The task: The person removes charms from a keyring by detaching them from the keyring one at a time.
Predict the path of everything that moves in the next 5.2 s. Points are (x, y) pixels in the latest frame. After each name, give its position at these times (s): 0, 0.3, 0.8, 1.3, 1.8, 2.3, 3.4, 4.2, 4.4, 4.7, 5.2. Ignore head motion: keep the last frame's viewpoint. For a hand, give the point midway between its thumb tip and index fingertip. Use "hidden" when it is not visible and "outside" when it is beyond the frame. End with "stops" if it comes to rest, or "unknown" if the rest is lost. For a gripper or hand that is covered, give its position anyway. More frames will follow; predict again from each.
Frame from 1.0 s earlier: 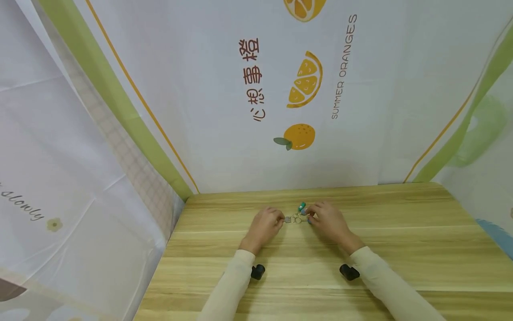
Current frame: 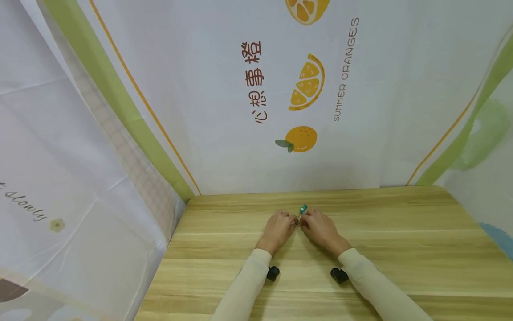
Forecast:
keyring with keys and green and pink charms: (301, 214) (302, 214) (301, 215) (300, 220) (301, 221) (301, 219) (300, 219) (300, 222) stops

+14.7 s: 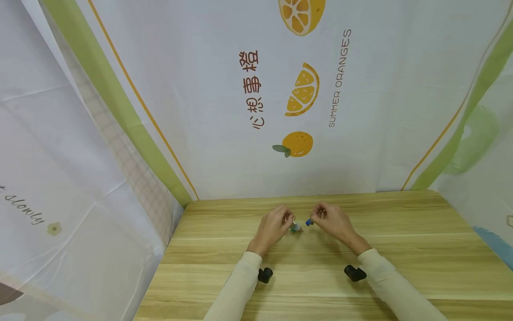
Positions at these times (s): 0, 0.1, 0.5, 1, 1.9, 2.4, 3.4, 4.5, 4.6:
keyring with keys and green and pink charms: (295, 227) (294, 228) (291, 227) (288, 226) (284, 224) stops
blue charm with small ring: (309, 222) (310, 221) (318, 217) (327, 216) (340, 211) (351, 210) (360, 209) (372, 212) (374, 213)
left hand: (289, 217) (289, 217) (287, 215) (284, 213) (280, 212) stops
right hand: (310, 216) (311, 215) (318, 211) (326, 208) (342, 202) (352, 201) (361, 200) (373, 204) (375, 204)

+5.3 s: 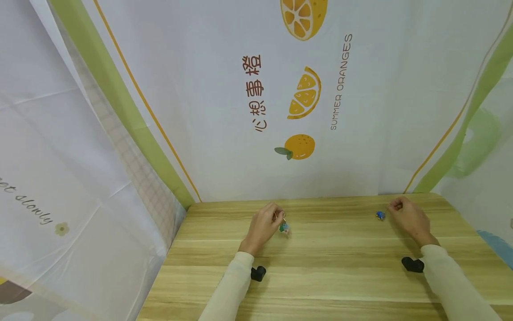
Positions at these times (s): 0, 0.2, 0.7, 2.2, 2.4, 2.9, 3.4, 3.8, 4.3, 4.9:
keyring with keys and green and pink charms: (285, 226) (285, 227) (285, 227) (285, 226) (286, 226) (286, 226) (289, 226) (292, 226) stops
left hand: (280, 214) (280, 215) (280, 214) (280, 214) (280, 214) (281, 213) (285, 213) (288, 214) stops
right hand: (387, 207) (389, 208) (396, 213) (397, 217) (387, 214) (357, 205) (338, 205) (326, 208) (307, 216) (295, 221)

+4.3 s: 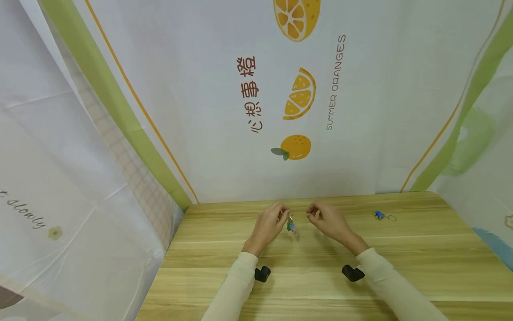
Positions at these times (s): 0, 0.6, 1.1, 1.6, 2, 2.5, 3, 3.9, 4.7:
right hand: (304, 216) (292, 221) stops

